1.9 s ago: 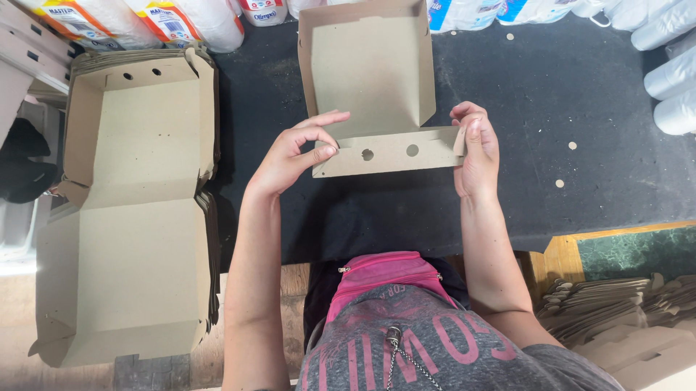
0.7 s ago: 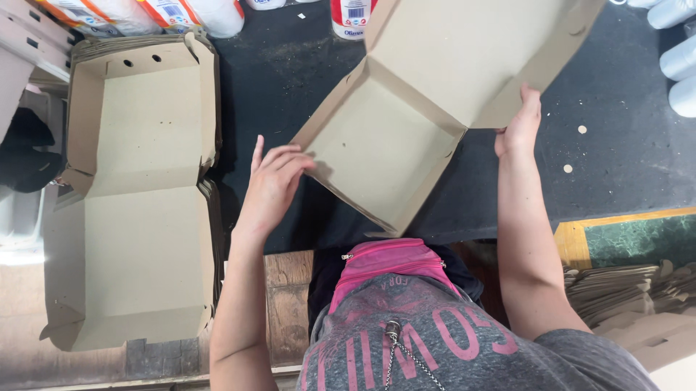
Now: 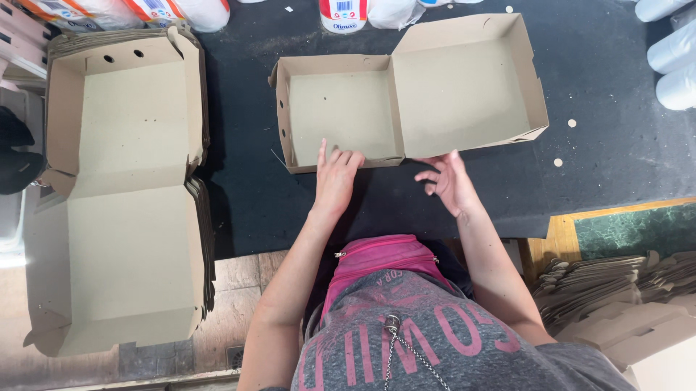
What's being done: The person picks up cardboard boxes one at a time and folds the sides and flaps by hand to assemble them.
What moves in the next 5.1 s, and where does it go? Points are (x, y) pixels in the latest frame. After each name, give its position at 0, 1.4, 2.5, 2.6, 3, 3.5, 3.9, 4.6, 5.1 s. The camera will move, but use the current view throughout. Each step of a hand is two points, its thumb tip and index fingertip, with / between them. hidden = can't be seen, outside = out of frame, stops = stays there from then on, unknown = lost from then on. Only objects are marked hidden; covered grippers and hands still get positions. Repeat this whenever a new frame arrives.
brown cardboard clamshell box: (400, 103) (379, 110) (327, 112) (328, 110) (330, 110) (327, 111) (336, 107) (336, 74) (325, 90)
left hand: (356, 167)/(358, 168) (326, 159)/(330, 160) (373, 172)/(370, 165) (373, 172)/(370, 165) (373, 173)/(370, 165) (373, 172)/(361, 175) (339, 106)/(329, 104) outside (230, 135)/(237, 117)
right hand: (457, 148)/(429, 148) (412, 173)/(414, 156) (442, 157)/(444, 151) (439, 156)/(442, 152) (430, 160)/(434, 158) (450, 132)/(464, 126) (483, 98)/(479, 77) (447, 157)/(445, 145) (369, 186)/(371, 178)

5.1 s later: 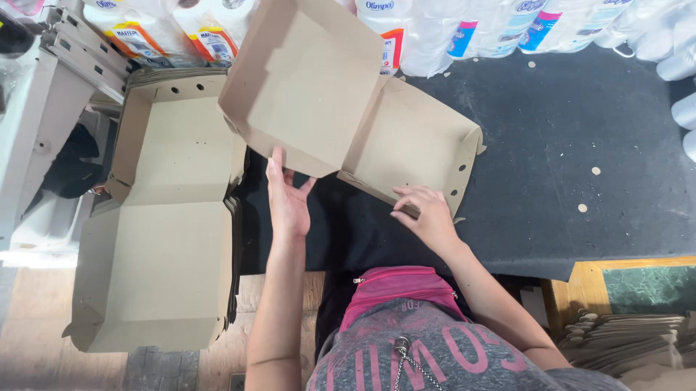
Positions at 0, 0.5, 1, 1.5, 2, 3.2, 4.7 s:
brown cardboard clamshell box: (359, 125) (370, 134) (374, 134) (387, 140) (410, 148) (407, 154) (158, 221)
left hand: (275, 157)/(281, 144) (365, 196)/(370, 185) (373, 176)/(375, 180) (367, 197)/(366, 195) (310, 199)/(309, 197) (280, 203)/(289, 208) (150, 381)/(128, 380)
right hand: (392, 214)/(394, 207) (431, 195)/(425, 194) (430, 194)/(423, 195) (467, 204)/(461, 204) (463, 206)/(459, 203) (372, 239)/(365, 224) (257, 140)/(246, 130)

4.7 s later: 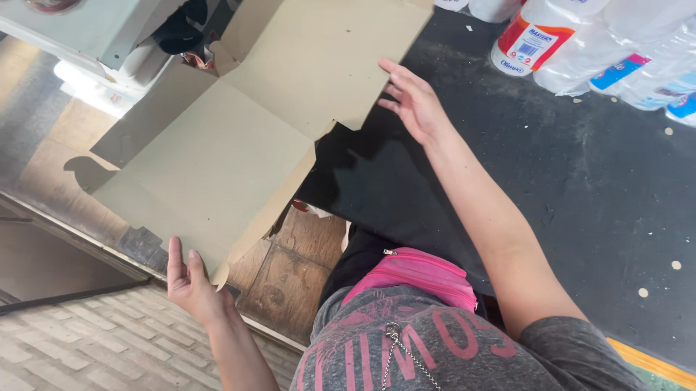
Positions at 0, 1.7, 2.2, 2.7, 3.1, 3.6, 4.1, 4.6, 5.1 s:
brown cardboard clamshell box: (266, 111) hidden hidden hidden hidden hidden (272, 91) stops
stack of closed cardboard boxes: hidden hidden hidden hidden hidden hidden outside (678, 194) (656, 229)
left hand: (195, 251)/(175, 240) (572, 329)/(630, 321) (577, 321)/(628, 316) (579, 321)/(633, 316) (575, 319)/(629, 316) outside outside (634, 144)/(643, 153) (625, 184)/(629, 166)
right hand: (393, 78)/(382, 63) outside unknown

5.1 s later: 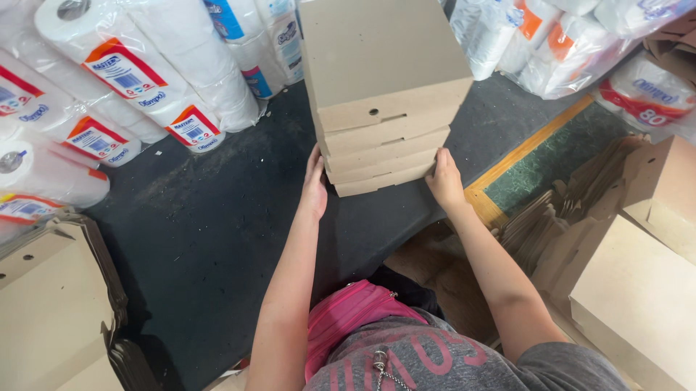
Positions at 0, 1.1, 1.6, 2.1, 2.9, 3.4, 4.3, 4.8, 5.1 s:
brown cardboard clamshell box: (381, 54) (450, 37) (387, 72) (198, 201) (222, 214) (202, 199) (203, 207) (207, 209) (211, 204)
stack of closed cardboard boxes: (383, 136) (427, 106) (373, 117) stops
left hand: (320, 153)/(315, 138) (408, 105)/(376, 78) (356, 135)/(327, 79) (165, 259)/(122, 225) (231, 232)/(216, 218) (222, 235)/(206, 222) (202, 263)/(170, 242) stops
right hand: (430, 171)/(434, 155) (561, 51)/(556, 35) (462, 102)/(493, 58) (284, 184)/(256, 164) (257, 204)/(249, 164) (240, 175)/(227, 143) (260, 181)/(272, 187) (259, 187)/(272, 193) (274, 156)/(279, 169)

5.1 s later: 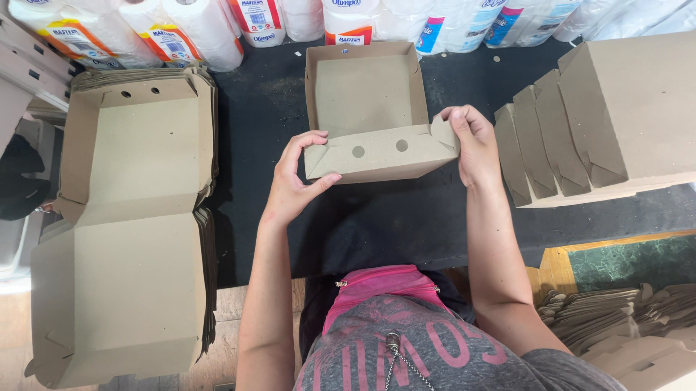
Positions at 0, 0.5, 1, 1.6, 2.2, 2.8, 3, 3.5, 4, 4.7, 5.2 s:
brown cardboard clamshell box: (372, 125) (372, 127) (370, 125) (373, 150) (366, 157) (384, 118) (378, 118) (375, 117) (372, 118) (348, 127) (310, 131)
left hand: (341, 175)/(324, 141) (319, 158)/(310, 139) (324, 151)/(321, 158) (329, 192)/(331, 161) (295, 215)/(303, 202) (277, 142)/(287, 138) (341, 189)/(336, 179) (335, 170)/(336, 172) (333, 170)/(336, 169) (300, 181)/(306, 179) (299, 186)/(303, 186)
right hand: (450, 110)/(441, 124) (491, 114)/(468, 134) (485, 115)/(464, 138) (443, 97)/(447, 97) (416, 127)/(418, 127) (427, 178)/(423, 162) (408, 177)/(404, 161) (370, 190)/(369, 185) (367, 169)/(362, 168) (413, 178)/(426, 158) (383, 176)/(386, 174)

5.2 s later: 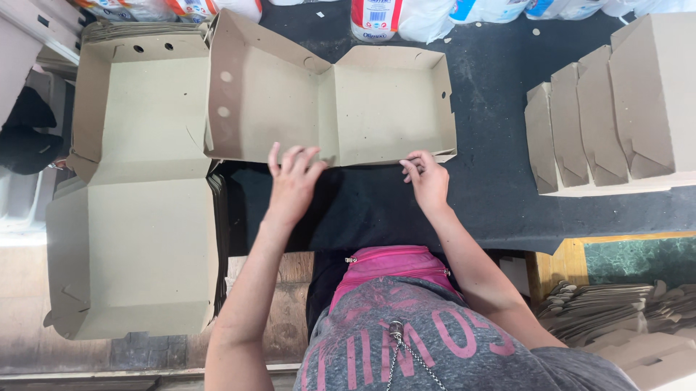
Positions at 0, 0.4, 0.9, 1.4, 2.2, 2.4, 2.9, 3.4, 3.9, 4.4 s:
brown cardboard clamshell box: (332, 109) (334, 106) (339, 110) (339, 110) (367, 121) (368, 120) (369, 82) (351, 98) (346, 93) (352, 94)
left hand: (318, 167)/(322, 166) (372, 170)/(376, 166) (371, 170)/(373, 167) (373, 170)/(373, 167) (392, 56)/(392, 56) (390, 46)/(393, 43) (338, 27)/outside (295, 144)/(269, 130) (370, 154)/(368, 153) (372, 142)/(370, 145)
right hand: (404, 161)/(408, 159) (444, 162)/(442, 155) (438, 153)/(441, 157) (460, 150)/(456, 158) (518, 121)/(520, 101) (524, 119)/(527, 100) (510, 149)/(515, 143) (385, 187)/(382, 163) (415, 152)/(416, 149) (415, 150)/(417, 148)

